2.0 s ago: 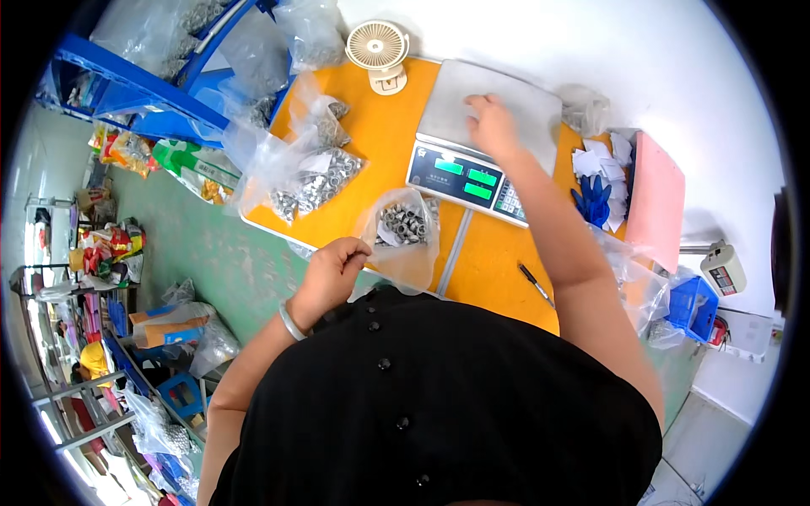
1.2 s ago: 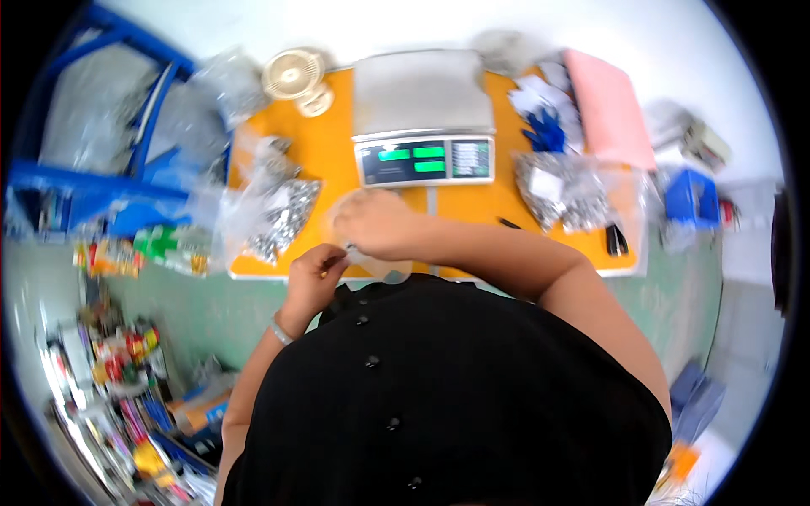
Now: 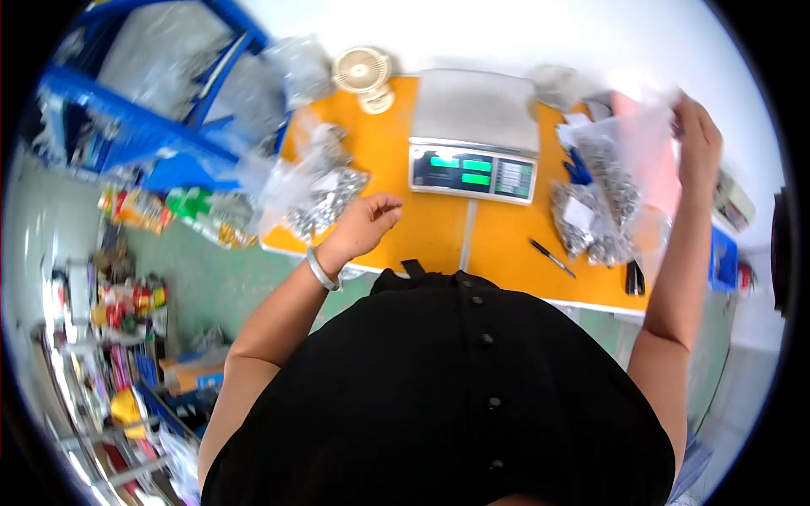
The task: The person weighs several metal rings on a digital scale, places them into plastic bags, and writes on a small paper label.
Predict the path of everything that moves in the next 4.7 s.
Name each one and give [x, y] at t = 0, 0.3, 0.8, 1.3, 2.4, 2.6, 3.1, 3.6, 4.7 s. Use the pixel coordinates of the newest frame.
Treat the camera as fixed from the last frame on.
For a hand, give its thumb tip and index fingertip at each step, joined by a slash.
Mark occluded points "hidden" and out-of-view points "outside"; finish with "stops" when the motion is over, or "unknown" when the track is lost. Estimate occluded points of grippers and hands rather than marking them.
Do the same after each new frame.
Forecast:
clear plastic bag of small metal parts: [619, 175] [584, 156] [582, 145] stops
clear plastic bag of metal rings with white label: [334, 192] [334, 192] [321, 198] [316, 195] [410, 237] [407, 233] [415, 230] [417, 230] [405, 235]
left hand: [393, 214]/[396, 205] [306, 235]/[298, 227] [306, 207]/[305, 201] [314, 227]/[310, 223] [359, 253]/[368, 251] [365, 249]/[369, 248] [366, 246]/[373, 244] [371, 247]/[376, 243] [381, 251]/[387, 248]
right hand: [681, 97]/[669, 99] [621, 133]/[622, 147] [398, 167]/[375, 144] [342, 183]/[342, 184] [455, 202]/[447, 191] [525, 229]/[522, 201] [518, 232]/[515, 195] [523, 230]/[519, 193] [411, 250]/[414, 250]

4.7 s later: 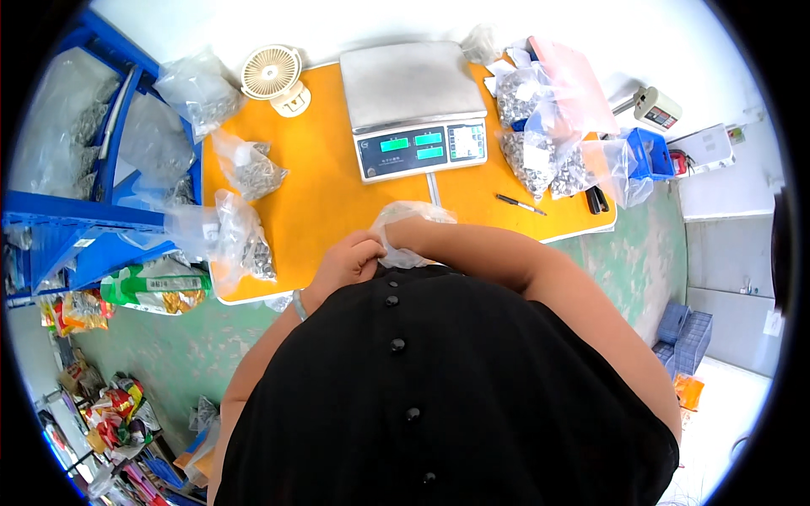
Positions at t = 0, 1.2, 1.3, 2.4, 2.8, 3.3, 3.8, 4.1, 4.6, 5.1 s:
clear plastic bag of metal rings with white label: [404, 233] [387, 232] [388, 233] [366, 291] [366, 291] [366, 291] [366, 291] [366, 291] [389, 223] [391, 219]
handful of metal rings: hidden [383, 208] [386, 206] [363, 236] [338, 243] [327, 245] [327, 250] [324, 251] [303, 254] [308, 269]
crumpled paper slip: hidden hidden hidden [395, 242] [378, 240] [368, 246] hidden hidden hidden hidden
left hand: [376, 258]/[381, 253] [340, 234]/[352, 226] [341, 233]/[353, 224] [333, 201]/[377, 194] [296, 210]/[348, 191] [282, 211]/[340, 193] [276, 214]/[342, 197] [275, 213]/[333, 197] [284, 226]/[303, 226] [294, 241]/[308, 239]
right hand: [387, 244]/[388, 242] [381, 224]/[376, 212] [383, 223]/[376, 211] [387, 216]/[353, 199] [367, 253]/[344, 229] [352, 257]/[340, 248] [346, 263]/[304, 248] [342, 252]/[306, 244] [407, 195]/[403, 196] [398, 202]/[395, 201]

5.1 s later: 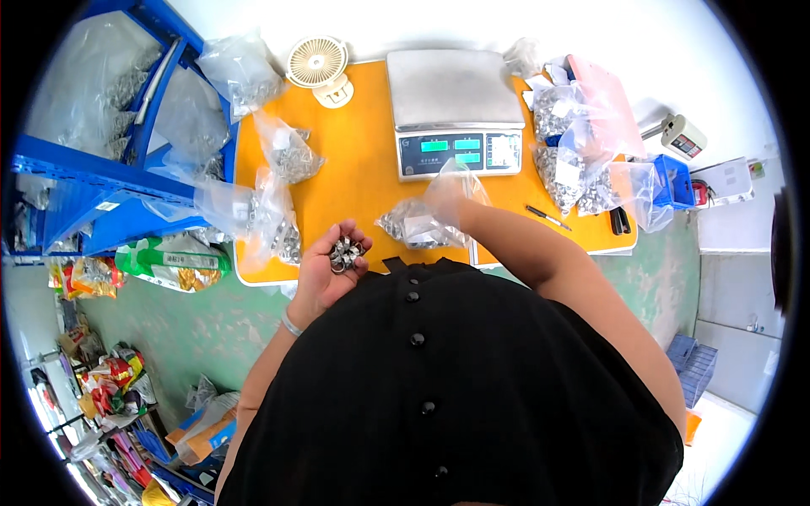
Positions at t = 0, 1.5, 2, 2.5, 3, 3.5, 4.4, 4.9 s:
clear plastic bag of metal rings with white label: [427, 219] [448, 205] stops
handful of metal rings: [344, 254] [448, 87] stops
left hand: [334, 225]/[349, 224] [457, 87]/[456, 81] [462, 92]/[462, 76] [441, 115]/[434, 94] [454, 205]/[447, 170] [451, 217]/[442, 180] [448, 220]/[437, 183] [446, 223]/[435, 185]
right hand: [434, 203]/[432, 202] [516, 178]/[516, 177] [514, 181]/[513, 179] [509, 191]/[507, 188] [500, 196]/[496, 171] [493, 191]/[492, 163] [513, 175]/[517, 151] [513, 169]/[514, 148]

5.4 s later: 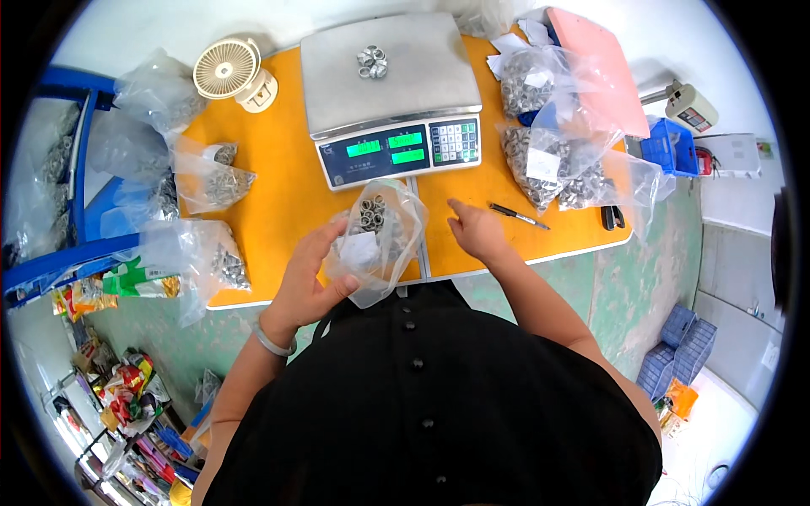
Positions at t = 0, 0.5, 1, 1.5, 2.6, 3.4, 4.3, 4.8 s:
left hand: [357, 282]/[344, 226] [360, 291]/[349, 230] [367, 298]/[369, 246] [366, 300]/[370, 253] [357, 300]/[352, 259] [348, 299]/[343, 262] stops
right hand: [452, 219]/[452, 199] [446, 228]/[446, 214] [443, 236]/[443, 222] [441, 242]/[441, 229] [370, 244]/[364, 241] [369, 233]/[367, 229] [365, 227]/[362, 224] [370, 239]/[371, 235]

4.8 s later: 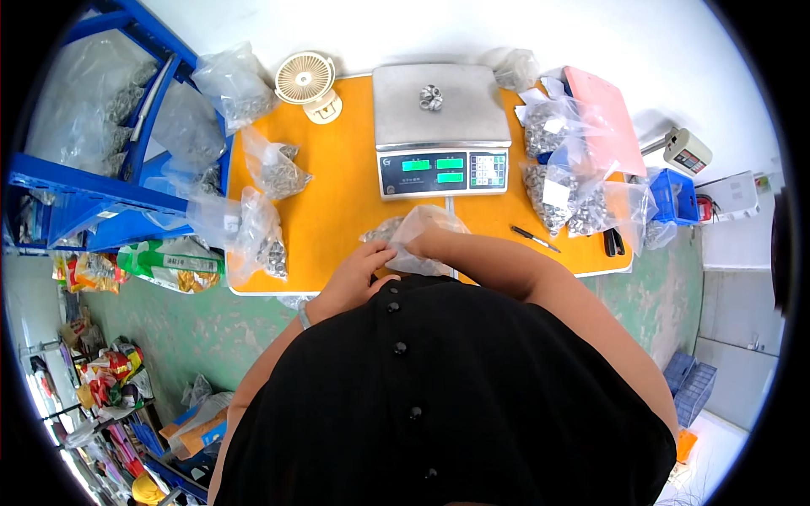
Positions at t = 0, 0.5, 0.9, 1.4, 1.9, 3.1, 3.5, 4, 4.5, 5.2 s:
small handful of metal rings: hidden hidden hidden hidden [441, 218] [405, 164] [421, 100] [418, 100] [416, 100] [411, 106]
left hand: [394, 280]/[395, 252] [395, 279]/[396, 252] [392, 279]/[394, 250] [387, 274]/[388, 246] [363, 207]/[391, 206] [404, 144]/[418, 144] [416, 104]/[416, 93] [415, 101]/[407, 88] [419, 102]/[408, 88] [389, 253]/[396, 240]
right hand: [408, 246]/[407, 245] [408, 250]/[405, 247] [410, 251]/[406, 247] [411, 252]/[403, 246] [439, 237]/[429, 222] [491, 205]/[484, 189] [518, 245]/[516, 232] [521, 242]/[520, 226] [495, 261]/[493, 246] [413, 280]/[420, 223]

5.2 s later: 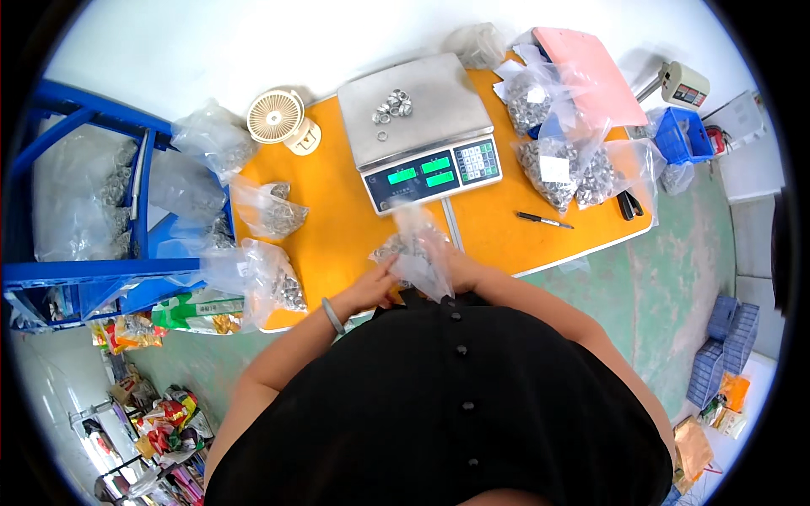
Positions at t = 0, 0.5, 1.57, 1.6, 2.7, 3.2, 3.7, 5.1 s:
clear plastic bag of metal rings with white label: [415, 257] [412, 258] [412, 84] [413, 86] [413, 93] [413, 93] [413, 93] [405, 99]
left hand: [395, 269]/[400, 254] [395, 265]/[408, 257] [345, 316]/[345, 308] [345, 317]/[345, 309] [355, 305]/[353, 295] [365, 296]/[362, 287] [374, 205]/[361, 183] [387, 78]/[373, 80]
right hand: [425, 290]/[420, 232] [413, 266]/[415, 254] [405, 42]/[428, 41] [403, 46]/[423, 44] [491, 93]/[495, 77] [515, 162]/[513, 154] [536, 225]/[534, 212] [532, 235]/[532, 230]

